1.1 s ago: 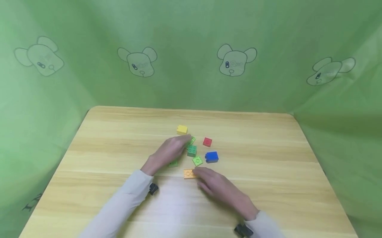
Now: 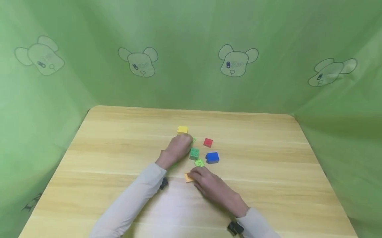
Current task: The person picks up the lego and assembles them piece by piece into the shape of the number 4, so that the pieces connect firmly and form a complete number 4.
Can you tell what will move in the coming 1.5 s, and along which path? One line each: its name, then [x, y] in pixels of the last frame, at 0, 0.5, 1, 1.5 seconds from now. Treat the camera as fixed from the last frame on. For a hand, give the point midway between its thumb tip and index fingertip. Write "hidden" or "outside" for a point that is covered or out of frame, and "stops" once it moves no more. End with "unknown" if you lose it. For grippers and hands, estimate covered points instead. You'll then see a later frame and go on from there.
long orange lego plate: [190, 177] [193, 181] [194, 180] [198, 177]

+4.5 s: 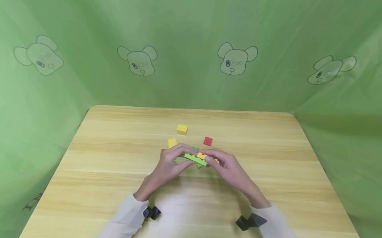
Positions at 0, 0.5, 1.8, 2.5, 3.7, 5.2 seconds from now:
long orange lego plate: [206, 157] [206, 157] [205, 156] [189, 146] stops
long light green lego plate: [196, 159] [197, 160] [194, 160] [178, 151] stops
small light green lego plate: [199, 165] [199, 165] [199, 165] [199, 165] [198, 164] [204, 174]
left hand: [205, 158] [205, 157] [205, 157] [191, 148] stops
right hand: [210, 156] [210, 158] [212, 156] [223, 151] [208, 161] [212, 174]

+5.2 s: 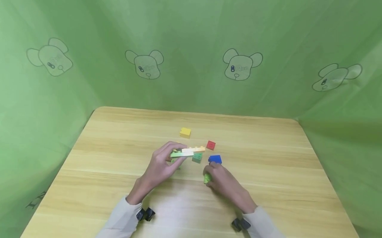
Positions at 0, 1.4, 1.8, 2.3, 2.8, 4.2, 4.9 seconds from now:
long orange lego plate: [193, 149] [198, 152] [197, 153] [195, 151] [198, 155] [198, 161] [198, 162]
long light green lego plate: [182, 154] [188, 158] [187, 159] [184, 157] [187, 159] [188, 165] [188, 164]
small light green lego plate: [207, 178] [206, 156] [204, 156] [202, 156] [205, 159] [204, 165] [204, 166]
left hand: [195, 152] [200, 156] [199, 157] [198, 156] [201, 157] [209, 164] [208, 164]
right hand: [215, 178] [216, 157] [215, 157] [215, 158] [215, 156] [211, 163] [212, 164]

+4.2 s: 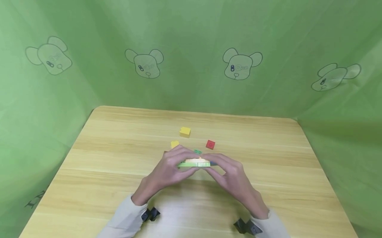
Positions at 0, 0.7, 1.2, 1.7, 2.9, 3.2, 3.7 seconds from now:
long orange lego plate: [198, 161] [198, 161] [200, 161] [206, 153] [221, 146] stops
long light green lego plate: [187, 165] [188, 164] [188, 164] [194, 154] [208, 146] stops
small light green lego plate: [204, 165] [204, 166] [206, 166] [212, 158] [227, 152] stops
left hand: [209, 163] [208, 163] [207, 163] [200, 153] [200, 145] [208, 142] [214, 143]
right hand: [211, 162] [212, 163] [213, 163] [217, 155] [231, 150] stops

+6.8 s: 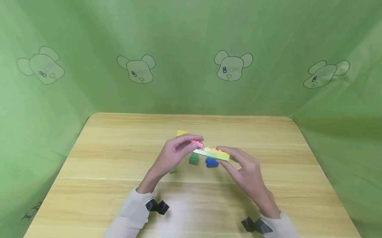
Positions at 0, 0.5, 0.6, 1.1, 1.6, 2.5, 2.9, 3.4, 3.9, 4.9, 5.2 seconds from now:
long orange lego plate: [217, 152] [214, 155] [214, 155] [211, 156] [210, 157] [203, 159] [196, 154] [193, 151] [191, 149] [193, 155] [192, 157]
long light green lego plate: [205, 153] [201, 158] [201, 158] [199, 159] [197, 159] [190, 163] [184, 159] [182, 157] [182, 157] [188, 163] [185, 163]
small light green lego plate: [222, 157] [221, 160] [221, 160] [218, 161] [218, 162] [209, 164] [203, 157] [200, 153] [199, 151] [201, 156] [200, 158]
small red lego plate: [197, 143] [195, 151] [195, 152] [192, 153] [191, 155] [184, 159] [177, 155] [177, 154] [175, 155] [179, 163] [178, 164]
blue lego brick: [212, 162] [212, 162] [212, 162] [212, 162] [212, 162] [212, 162] [212, 162] [209, 163] [206, 166] stops
left hand: [209, 142] [210, 155] [209, 155] [206, 156] [205, 158] [208, 162] [201, 156] [201, 152] [201, 152] [207, 157] [204, 159]
right hand: [227, 155] [225, 157] [224, 157] [222, 158] [221, 159] [217, 160] [219, 154] [219, 164] [214, 163] [216, 157] [215, 158]

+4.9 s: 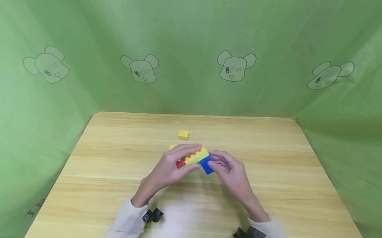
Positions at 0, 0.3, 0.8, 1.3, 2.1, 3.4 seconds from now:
long orange lego plate: [195, 155] [194, 157] [191, 160] [189, 162] [191, 163] [177, 145]
long light green lego plate: [190, 163] [187, 163] [181, 164] [176, 165] [177, 165] [176, 152]
small light green lego plate: [203, 157] [202, 159] [201, 160] [200, 162] [201, 162] [186, 145]
small red lego plate: [181, 163] [180, 164] [176, 165] [178, 167] [180, 167] [163, 154]
blue lego brick: [208, 165] [207, 166] [206, 167] [205, 166] [208, 165] [192, 151]
left hand: [209, 157] [206, 159] [205, 163] [205, 165] [206, 166] [188, 148]
right hand: [218, 157] [217, 158] [214, 162] [213, 163] [213, 162] [214, 149]

